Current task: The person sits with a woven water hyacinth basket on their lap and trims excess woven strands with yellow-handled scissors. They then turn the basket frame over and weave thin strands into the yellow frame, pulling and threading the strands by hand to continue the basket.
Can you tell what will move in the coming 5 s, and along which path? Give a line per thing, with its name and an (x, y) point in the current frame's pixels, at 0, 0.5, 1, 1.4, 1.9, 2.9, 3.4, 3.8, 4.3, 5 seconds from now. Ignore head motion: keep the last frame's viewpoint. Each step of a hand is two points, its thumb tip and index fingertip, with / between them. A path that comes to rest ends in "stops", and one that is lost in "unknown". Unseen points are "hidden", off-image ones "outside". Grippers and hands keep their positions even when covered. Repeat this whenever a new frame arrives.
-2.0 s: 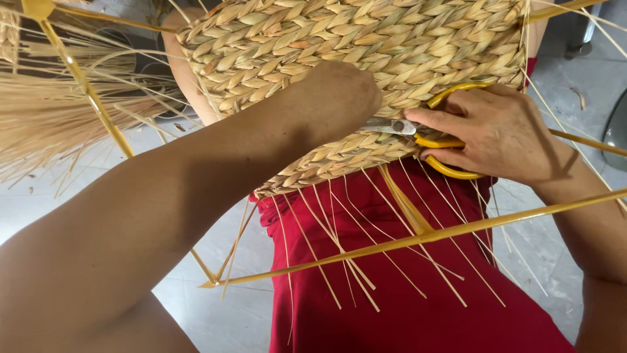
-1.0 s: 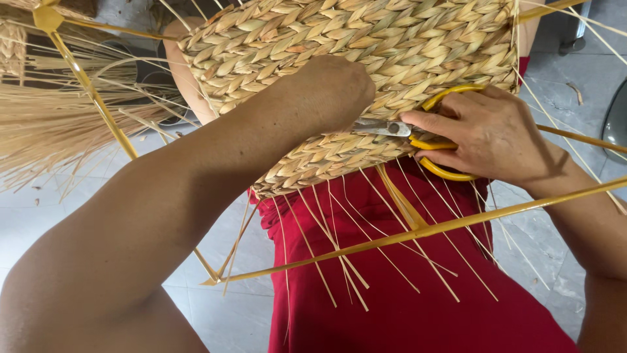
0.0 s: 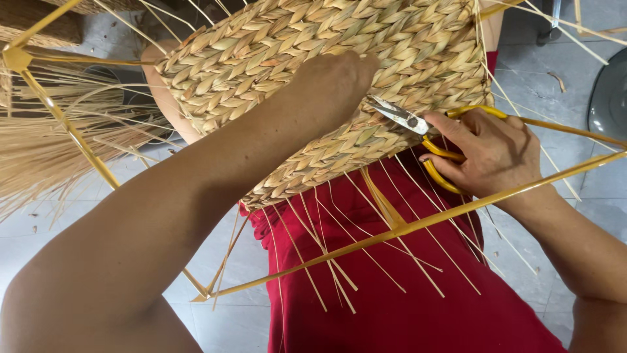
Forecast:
woven basket with yellow frame: (328, 88) (340, 88) (345, 88) (346, 87) (347, 87) (350, 93) (351, 98) (353, 98) (353, 82) (355, 83)
yellow-handled scissors: (429, 132) (437, 133) (439, 135) (446, 136) (436, 132) (446, 162) (432, 161) (460, 130) (485, 140) (489, 167)
left hand: (350, 92)/(358, 76) (371, 80)/(368, 76) (381, 74)/(383, 67) (380, 85)/(379, 82) (376, 95)/(374, 84) (378, 132)/(378, 128) (372, 143)/(375, 135) (397, 89)/(402, 77) (407, 136)/(405, 133) (432, 133)/(423, 138)
right hand: (428, 159)/(429, 116) (434, 158)/(436, 113) (431, 152)/(438, 112) (436, 164)/(450, 116) (424, 156)/(435, 113) (446, 187)/(445, 144) (433, 184)/(429, 146) (442, 150)/(456, 114) (483, 170)/(492, 119) (491, 195)/(487, 151)

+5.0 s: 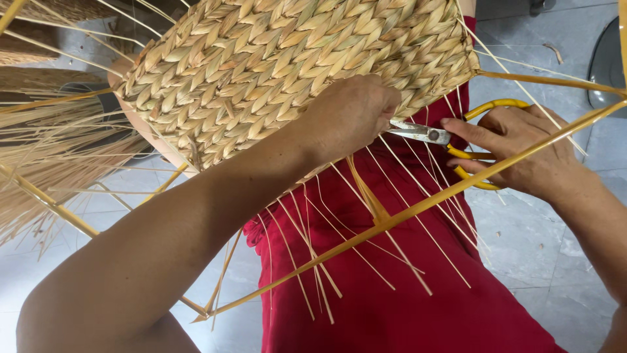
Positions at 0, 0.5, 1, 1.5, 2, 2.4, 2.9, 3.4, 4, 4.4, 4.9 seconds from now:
yellow-handled scissors: (451, 140) (448, 143) (428, 144) (399, 146) (405, 143) (406, 144) (386, 146) (373, 147) (357, 150) (380, 133) (388, 123)
left hand: (387, 117)/(379, 123) (386, 99)/(386, 100) (355, 135)/(352, 139) (357, 139)/(359, 141) (344, 128)/(342, 128) (333, 146)/(333, 148) (324, 152)/(325, 151) (330, 155)/(331, 151) (318, 156)/(321, 147) (310, 126)/(307, 131) (294, 163)/(295, 162)
right hand: (458, 168)/(446, 125) (452, 165)/(445, 127) (449, 164)/(424, 126) (414, 162)/(387, 134) (427, 159)/(395, 128) (434, 162)/(399, 127) (406, 164)/(370, 131) (394, 164)/(356, 137) (379, 167)/(339, 144) (401, 151)/(362, 123) (410, 139)/(377, 110)

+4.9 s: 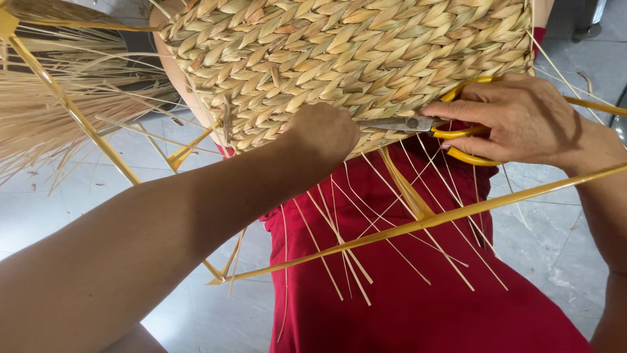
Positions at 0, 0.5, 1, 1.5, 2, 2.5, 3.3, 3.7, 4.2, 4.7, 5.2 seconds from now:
woven basket with yellow frame: (345, 64) (348, 64) (346, 64) (345, 70) (356, 65) (346, 68) (351, 70) (365, 71) (337, 64) (343, 69) (218, 12)
yellow-handled scissors: (432, 126) (427, 132) (396, 138) (400, 148) (503, 135) (496, 131) (462, 120) (474, 121) (503, 120) (507, 115) (512, 81)
left hand: (325, 147)/(326, 146) (319, 153)/(323, 147) (318, 153)/(324, 151) (313, 146)/(317, 131) (387, 51)/(385, 54) (432, 50)/(431, 51) (436, 55)/(431, 56) (440, 26)/(434, 31) (105, 149)/(100, 120) (176, 213)/(143, 165) (148, 345)/outside
right hand: (450, 147)/(425, 111) (442, 153)/(418, 116) (414, 159)/(380, 128) (416, 169)/(385, 133) (483, 159)/(512, 112) (482, 154)/(513, 111) (450, 148)/(472, 101) (461, 144)/(485, 102) (488, 136)/(516, 106) (490, 129)/(535, 99) (500, 96)/(530, 45)

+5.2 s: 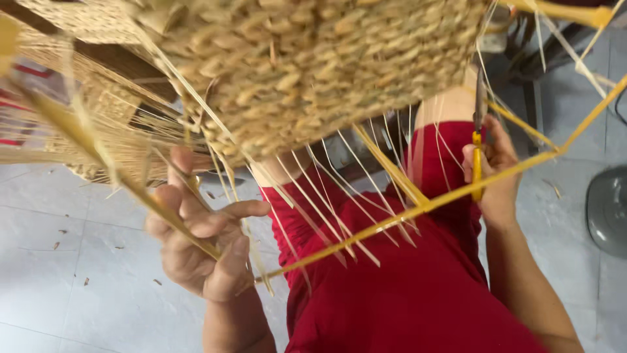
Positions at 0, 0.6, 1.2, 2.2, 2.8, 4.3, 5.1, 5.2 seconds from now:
woven basket with yellow frame: (313, 69) (286, 37) (320, 33) (318, 102) (303, 95) (316, 91) (323, 78) (326, 77)
yellow-handled scissors: (477, 142) (513, 108) (464, 100) (333, 126) (291, 131) (311, 127) (348, 98) (350, 98)
left hand: (239, 229)/(221, 216) (145, 324)/outside (143, 233)/(89, 216) (190, 132)/(195, 120) (243, 142)/(237, 133) (237, 143)/(234, 142) (303, 109)/(295, 69) (312, 107)/(300, 65)
right hand: (471, 150)/(484, 122) (474, 123)/(532, 85) (453, 110)/(481, 79) (341, 142)/(326, 114) (301, 143)/(274, 123) (316, 141)/(298, 117) (345, 112)/(344, 84) (346, 111)/(346, 82)

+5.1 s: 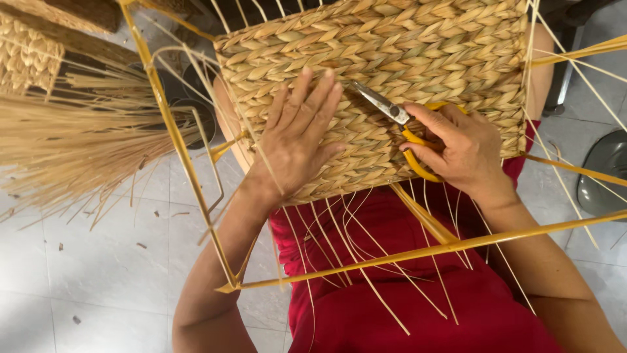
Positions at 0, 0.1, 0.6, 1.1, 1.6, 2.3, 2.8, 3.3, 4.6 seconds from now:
woven basket with yellow frame: (377, 98) (380, 93) (407, 83) (413, 88) (402, 84) (399, 90) (392, 104) (383, 130) (402, 153)
yellow-handled scissors: (409, 124) (411, 124) (461, 104) (502, 123) outside (624, 99) (556, 18) stops
left hand: (342, 149)/(334, 86) (354, 141)/(340, 74) (374, 131)/(361, 67) (372, 130)/(373, 84) (302, 186)/(308, 172) (259, 211)/(275, 199) (264, 217)/(269, 210) (272, 236)/(266, 224) (277, 242)/(275, 233)
right hand: (402, 148)/(407, 106) (404, 146)/(412, 104) (455, 125)/(482, 80) (500, 151)/(528, 108) outside unknown

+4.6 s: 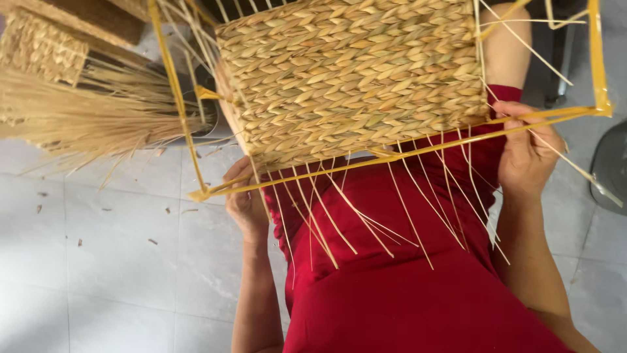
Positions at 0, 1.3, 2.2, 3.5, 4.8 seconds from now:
woven basket with yellow frame: (358, 78) (463, 124) (384, 143) (337, 150) (364, 141)
long thin pale strand: hidden hidden (444, 196) (357, 251) (450, 175)
left hand: (258, 172)/(256, 163) (297, 138)/(291, 115) (316, 249)/(312, 238) (304, 216)/(289, 213) (291, 202)/(306, 188)
right hand: (512, 119)/(508, 109) (527, 209)/(528, 185) (271, 220)/(233, 162) (322, 203)/(310, 195) (460, 144)/(468, 138)

